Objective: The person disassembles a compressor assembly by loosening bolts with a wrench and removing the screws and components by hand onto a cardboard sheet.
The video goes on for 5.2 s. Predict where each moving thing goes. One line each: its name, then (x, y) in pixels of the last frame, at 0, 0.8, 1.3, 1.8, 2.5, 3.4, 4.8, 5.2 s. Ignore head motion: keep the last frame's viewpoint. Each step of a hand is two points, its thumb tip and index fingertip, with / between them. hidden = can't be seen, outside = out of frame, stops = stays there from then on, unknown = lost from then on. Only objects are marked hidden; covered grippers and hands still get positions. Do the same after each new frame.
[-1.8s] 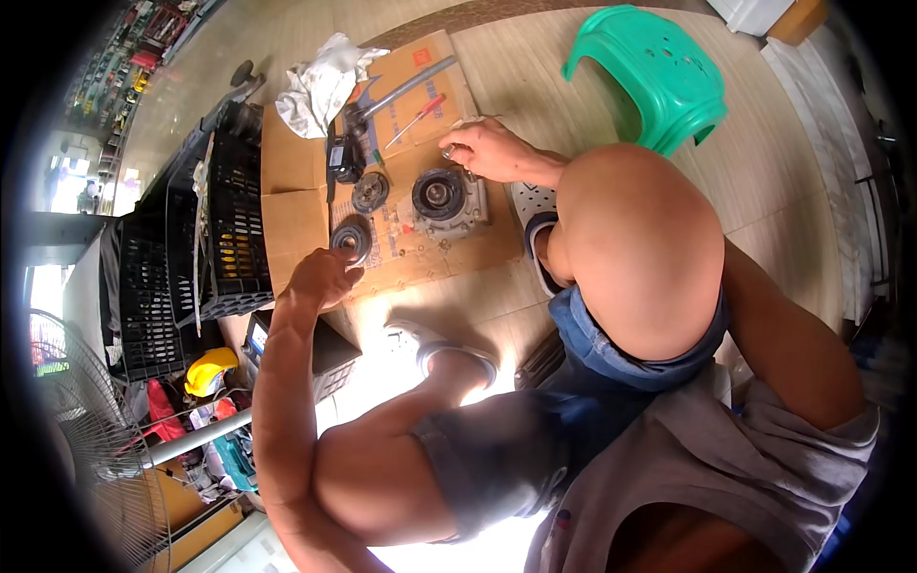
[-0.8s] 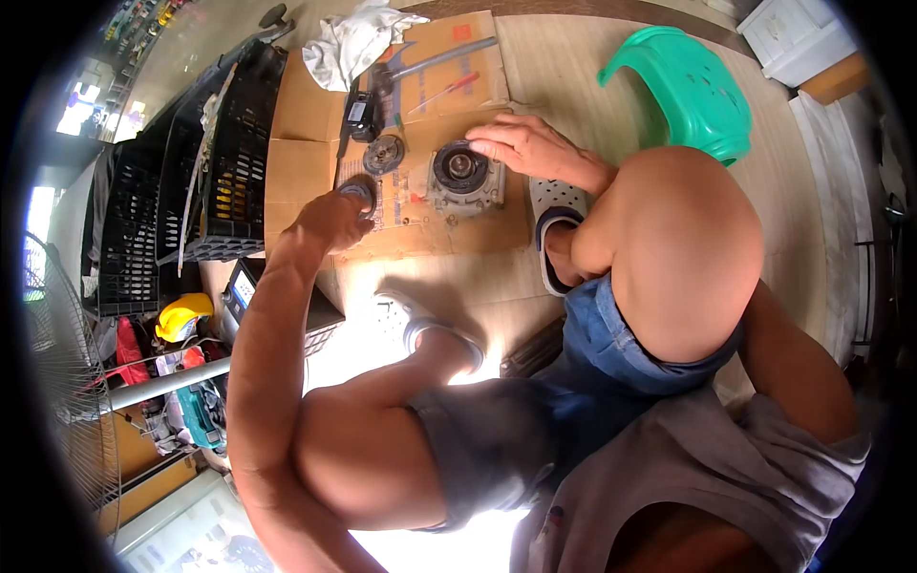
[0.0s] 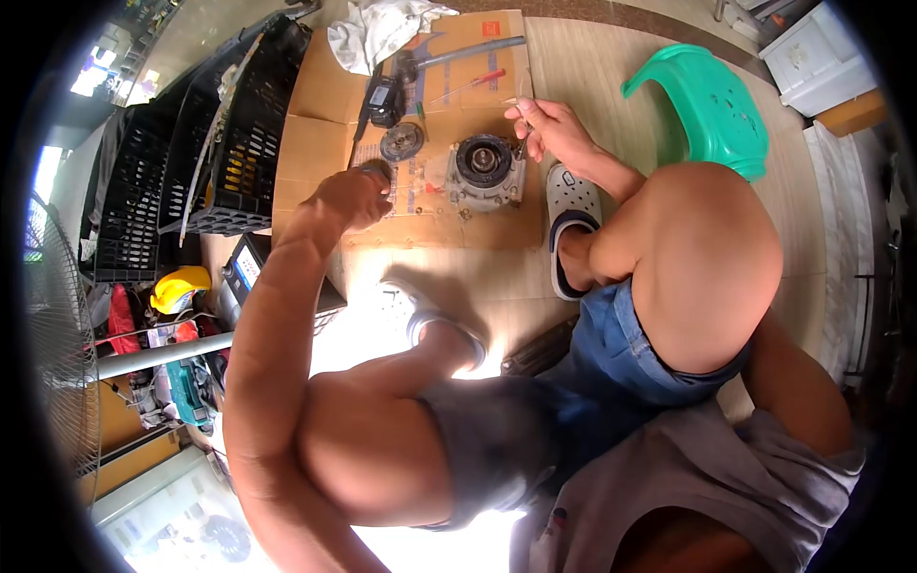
right hand: (520, 104)/(510, 120) (529, 105)/(512, 103) (505, 127)/(503, 124) (509, 119)/(505, 128) (514, 119)/(510, 131) (528, 96)/(511, 101) (524, 98)/(509, 106) (510, 119)/(503, 123)

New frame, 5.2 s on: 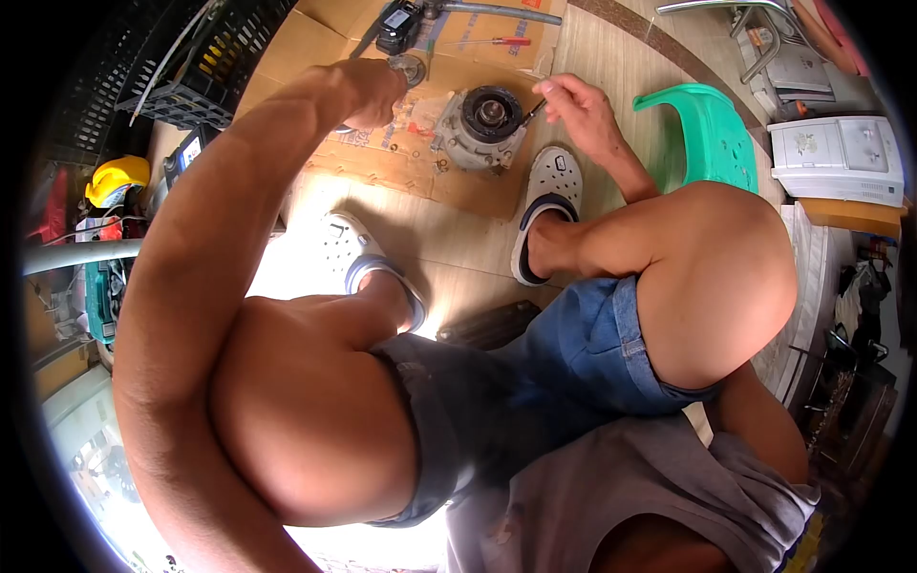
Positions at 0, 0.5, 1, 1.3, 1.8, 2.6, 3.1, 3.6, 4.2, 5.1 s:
silver L-shaped socket wrench: (540, 105) (543, 110) (541, 106) (543, 110) (545, 108) (544, 100) (546, 112) (529, 135) (530, 132) (520, 137)
right hand: (547, 81)/(533, 84) (550, 77)/(534, 86) (567, 70)/(542, 73) (551, 77)/(535, 85) (568, 67)/(544, 75) (549, 80)/(547, 69) (568, 86)/(559, 84) (552, 101)/(541, 104) (564, 101)/(536, 114) (514, 100)/(512, 109)

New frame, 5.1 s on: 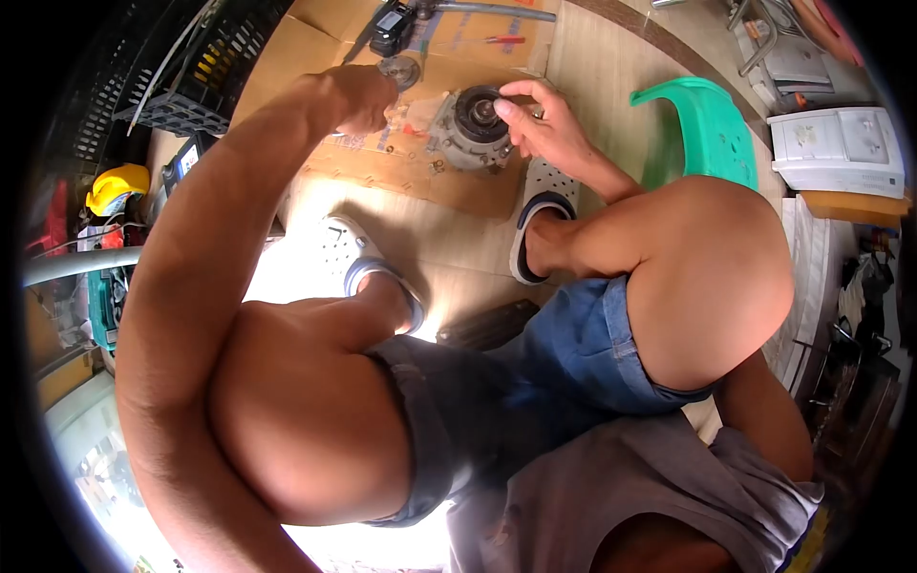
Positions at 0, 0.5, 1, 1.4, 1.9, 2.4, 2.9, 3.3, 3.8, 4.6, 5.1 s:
right hand: (505, 99)/(504, 108) (523, 135)/(499, 130) (522, 135)/(504, 115) (533, 104)/(503, 110) (521, 144)/(506, 141) (531, 109)/(509, 116) (543, 99)/(514, 106) (523, 124)/(507, 126) (532, 109)/(513, 115) (528, 115)/(513, 119) (539, 101)/(517, 106)

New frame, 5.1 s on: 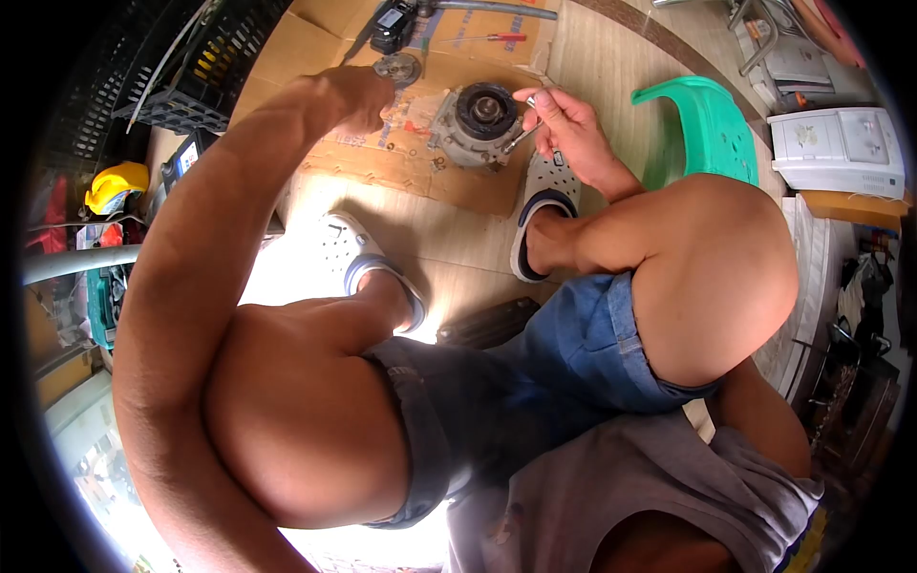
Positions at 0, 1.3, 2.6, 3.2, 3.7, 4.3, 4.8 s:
silver L-shaped socket wrench: (526, 133) (528, 128) (509, 129) (515, 133) (516, 137) (525, 124) (499, 140)
left hand: (379, 122)/(378, 109) (369, 113)/(378, 99) (342, 160)/(347, 146) stops
right hand: (542, 99)/(519, 103) (554, 91)/(526, 95) (545, 88)/(519, 92) (542, 99)/(523, 104) (521, 123)/(513, 105) (539, 101)/(529, 88) (505, 124)/(495, 111)

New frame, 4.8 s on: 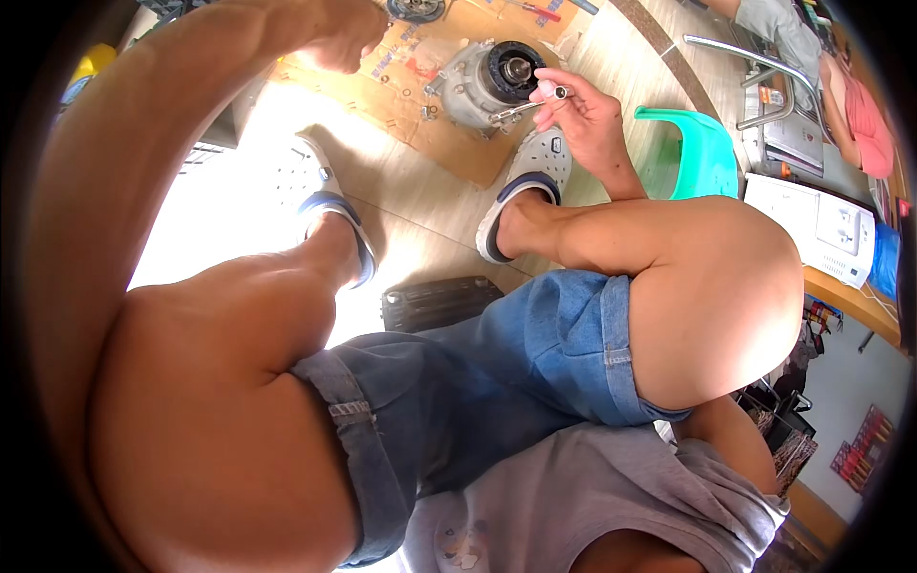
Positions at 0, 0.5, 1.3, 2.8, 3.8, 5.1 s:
right hand: (544, 91)/(535, 74) (539, 99)/(527, 79) (554, 99)/(529, 82) (550, 104)/(526, 97) (586, 79)/(544, 72) (588, 76)/(546, 72)

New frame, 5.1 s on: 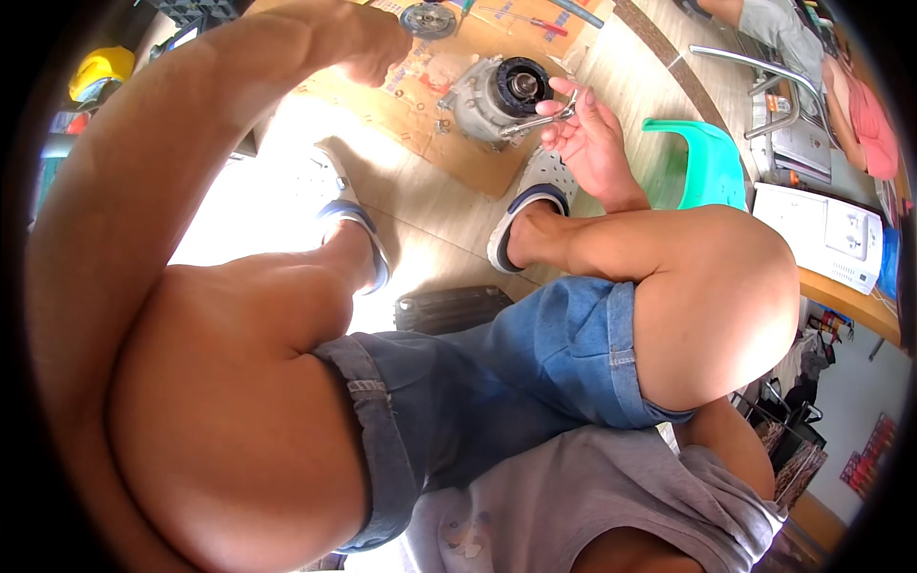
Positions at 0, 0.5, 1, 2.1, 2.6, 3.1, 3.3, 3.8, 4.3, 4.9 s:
left hand: (365, 83)/(368, 73) (366, 84)/(373, 72) (372, 78)/(383, 62) (376, 86)/(372, 75) (396, 81)/(402, 69) (389, 69)/(392, 66) (378, 71)/(377, 65) (337, 78)/(348, 73) (340, 80)/(349, 73) (342, 84)/(350, 74)
right hand: (591, 89)/(552, 87) (565, 106)/(541, 96) (570, 96)/(539, 103) (550, 134)/(541, 121) (581, 98)/(540, 101) (551, 120)/(542, 110) (587, 95)/(559, 82) (546, 100)/(524, 95) (589, 81)/(552, 82) (556, 95)/(547, 77)

